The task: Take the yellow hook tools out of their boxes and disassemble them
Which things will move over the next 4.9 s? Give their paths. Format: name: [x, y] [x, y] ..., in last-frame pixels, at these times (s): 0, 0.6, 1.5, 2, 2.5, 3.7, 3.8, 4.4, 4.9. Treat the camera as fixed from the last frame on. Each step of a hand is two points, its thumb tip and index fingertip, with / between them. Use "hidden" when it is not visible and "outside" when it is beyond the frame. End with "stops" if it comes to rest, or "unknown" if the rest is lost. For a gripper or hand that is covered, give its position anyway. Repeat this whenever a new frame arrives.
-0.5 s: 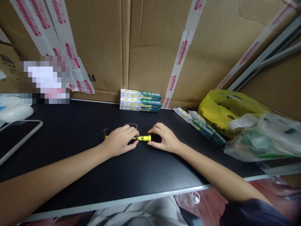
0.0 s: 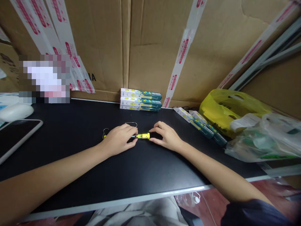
clear plastic tube: [134, 136] [134, 137] [135, 135] [135, 135] [135, 136] [136, 137] [137, 137] [136, 137] [141, 138]
yellow end cap: [147, 136] [149, 136] [153, 132] [155, 131] [154, 133] [154, 130] [160, 123] [162, 125] [163, 128]
left hand: [135, 138]/[136, 135] [135, 139]/[137, 135] [135, 137]/[136, 134] [135, 137]/[136, 134] [136, 138]/[137, 133] [139, 138]/[139, 138] [139, 138]/[139, 138] [138, 139]/[139, 139] [141, 143]/[141, 142]
right hand: [150, 140]/[150, 132] [150, 140]/[149, 135] [155, 133]/[156, 133] [156, 131]/[159, 132] [156, 132]/[158, 134] [156, 130]/[157, 129] [162, 126]/[163, 124] [163, 128]/[160, 122] [145, 145]/[145, 142]

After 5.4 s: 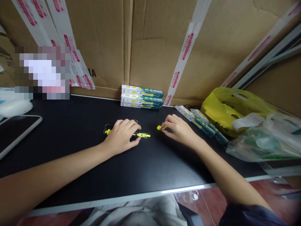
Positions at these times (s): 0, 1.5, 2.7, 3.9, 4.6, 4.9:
yellow rod with metal spring tip: [121, 133] [132, 133] stops
clear plastic tube: [137, 134] [150, 132] [157, 129] [152, 112] [143, 113] [145, 114]
flat yellow plastic strip: [143, 135] [156, 132] [155, 129] [147, 140] [147, 135] [146, 132]
right hand: [163, 131]/[161, 130] [156, 136]/[156, 131] [161, 131]/[160, 129] [153, 114]/[148, 110] [142, 114]/[139, 110] [150, 127]/[143, 125]

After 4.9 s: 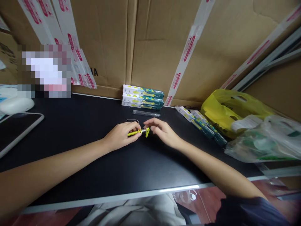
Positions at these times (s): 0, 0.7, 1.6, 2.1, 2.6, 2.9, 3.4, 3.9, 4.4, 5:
yellow rod with metal spring tip: [133, 133] [133, 133] [134, 136] [134, 136] [133, 136] [135, 135] [136, 138] [136, 136] [138, 137] [143, 143]
flat yellow plastic strip: [147, 132] [149, 134] [147, 136] [147, 138] [149, 143] [154, 135] [166, 121] [167, 131] [167, 128] [169, 127]
metal wire hook: hidden [115, 126] [113, 127] [109, 131] [109, 130] [109, 129] [114, 128] [113, 127] [115, 127] [130, 125]
left hand: [140, 134]/[139, 133] [137, 136]/[140, 132] [142, 138]/[140, 137] [139, 138]/[139, 140] [137, 137]/[139, 141] [140, 138]/[140, 141] [142, 142]/[143, 139] [137, 139]/[140, 138] [141, 139]/[144, 136] [142, 143]/[148, 144]
right hand: [151, 127]/[144, 125] [147, 137]/[148, 135] [149, 138]/[149, 139] [147, 138]/[148, 142] [147, 140]/[150, 144] [151, 131]/[156, 137] [169, 122]/[170, 124] [170, 130]/[170, 132] [171, 126]/[170, 125] [153, 132]/[150, 135]

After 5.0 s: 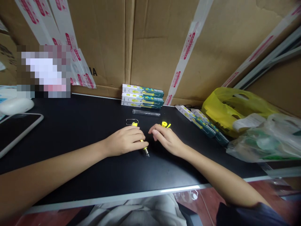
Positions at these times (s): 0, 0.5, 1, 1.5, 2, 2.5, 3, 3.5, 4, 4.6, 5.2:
yellow rod with metal spring tip: [142, 143] [145, 146] [145, 145] [146, 137] [142, 136] [136, 130] [140, 137] [141, 141] [142, 142] stops
metal wire hook: [129, 124] hidden hidden hidden hidden [147, 133] [145, 139] [145, 141] [145, 146] [146, 148] [146, 149]
yellow ring collar: [135, 125] [148, 133] [149, 132] [157, 127] [141, 136] hidden hidden hidden hidden hidden hidden
left hand: [141, 143]/[147, 144] [143, 153]/[146, 153] [141, 148]/[147, 151] [139, 140]/[148, 141] [141, 141]/[146, 126] [133, 131]/[142, 126] [143, 151]/[141, 136] [146, 154]/[137, 143] stops
right hand: [153, 131]/[149, 134] [149, 137]/[144, 130] [150, 138]/[144, 130] [152, 132]/[153, 134] [148, 137]/[152, 140] [148, 141]/[151, 143] [144, 147]/[146, 147] [142, 149]/[145, 153] [146, 138]/[149, 144] [144, 138]/[150, 144] [144, 138]/[150, 144]

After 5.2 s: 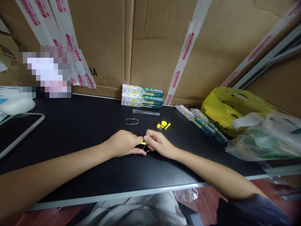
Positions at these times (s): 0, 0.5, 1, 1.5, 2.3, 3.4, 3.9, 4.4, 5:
yellow rod with metal spring tip: [142, 143] [142, 141] [143, 136] [143, 138] [142, 139] [139, 151] [139, 143] [140, 143] [137, 138]
metal wire hook: [146, 148] [145, 146] [145, 143] [146, 143] [147, 143] [150, 135] [147, 135] [134, 123] [135, 122]
left hand: [144, 153]/[138, 143] [147, 154]/[136, 141] [146, 148]/[140, 138] [146, 149]/[140, 138] [148, 149]/[136, 141] [149, 154]/[137, 150] [144, 145]/[137, 144] [142, 144]/[137, 144] [139, 141]/[140, 137]
right hand: [144, 137]/[150, 143] [143, 135]/[149, 142] [145, 131]/[150, 138] [145, 132]/[150, 142] [142, 132]/[150, 141] [146, 126]/[152, 134] [144, 124]/[147, 131] [133, 117]/[137, 117] [141, 141]/[144, 139]

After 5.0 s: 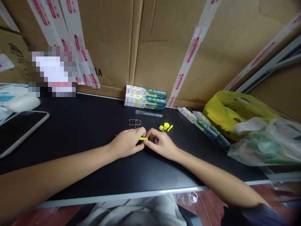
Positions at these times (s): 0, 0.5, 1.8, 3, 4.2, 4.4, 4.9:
yellow rod with metal spring tip: [140, 139] [142, 132] [149, 133] [148, 133] [149, 116] stops
yellow ring collar: hidden [138, 131] [152, 132] [164, 133] stops
left hand: [142, 142]/[143, 138] [140, 136]/[144, 125] [143, 134]/[142, 134] [141, 135]/[141, 135] [145, 143]/[147, 146] stops
right hand: [144, 142]/[147, 140] [149, 133]/[151, 135] [150, 136]/[153, 131] [163, 135]/[159, 130] [154, 118]/[154, 116] [153, 118]/[154, 115] [150, 96]/[151, 89]

